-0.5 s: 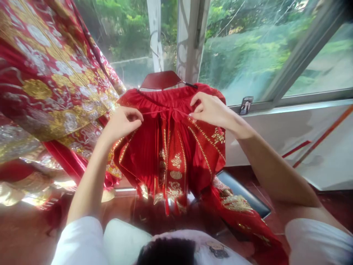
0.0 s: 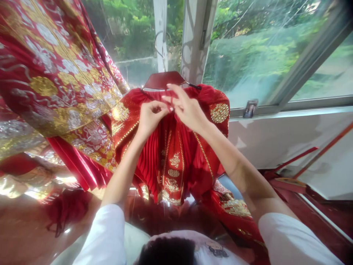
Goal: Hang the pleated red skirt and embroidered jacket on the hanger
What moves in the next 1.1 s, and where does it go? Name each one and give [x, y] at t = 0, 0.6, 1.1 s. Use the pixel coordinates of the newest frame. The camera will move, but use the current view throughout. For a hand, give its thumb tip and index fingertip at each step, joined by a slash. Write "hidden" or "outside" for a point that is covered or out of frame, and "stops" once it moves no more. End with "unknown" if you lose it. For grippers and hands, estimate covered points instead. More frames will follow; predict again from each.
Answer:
left hand: [170, 109]/[169, 111] [164, 116]/[165, 116] [161, 114]/[161, 113]
right hand: [172, 107]/[166, 89] [177, 110]/[166, 93] [177, 116]/[170, 113]

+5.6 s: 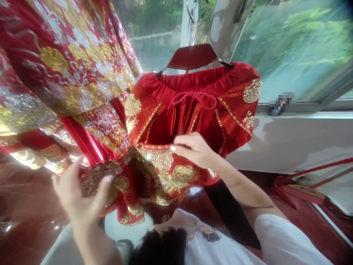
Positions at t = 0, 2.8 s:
red jacket with gold embroidery: [154, 177] [163, 137]
left hand: [129, 175]/[102, 151] [178, 74]/[174, 81]
right hand: [167, 150]/[180, 158] [184, 77]/[186, 80]

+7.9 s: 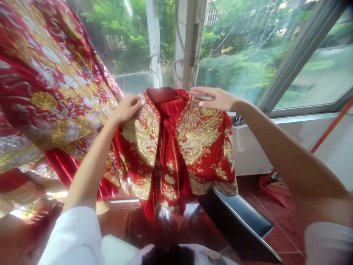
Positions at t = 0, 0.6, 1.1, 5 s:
red jacket with gold embroidery: [176, 144] [170, 147] [169, 146] [169, 139]
left hand: [143, 100]/[138, 105] [140, 106]/[129, 112] [160, 147]/[146, 133] unknown
right hand: [197, 103]/[193, 96] [193, 103]/[191, 105] [179, 140]/[189, 125] [178, 203]/[181, 197]

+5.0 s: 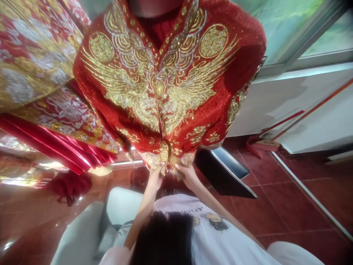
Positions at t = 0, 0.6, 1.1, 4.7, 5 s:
red jacket with gold embroidery: [164, 99] [163, 100] [163, 99] [162, 105] [162, 109]

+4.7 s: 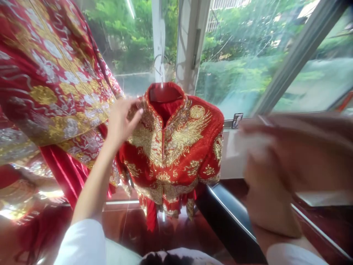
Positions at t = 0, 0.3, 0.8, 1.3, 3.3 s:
left hand: [142, 113]/[141, 106] [131, 106]/[129, 110] [145, 108]/[138, 108] [134, 110]/[132, 114] [149, 113]/[135, 99]

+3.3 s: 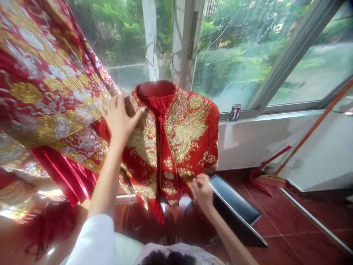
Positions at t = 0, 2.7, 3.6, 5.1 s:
pleated red skirt: [167, 173] [167, 173] [162, 149] [163, 160]
red jacket with gold embroidery: hidden [230, 204] [217, 214] [217, 214]

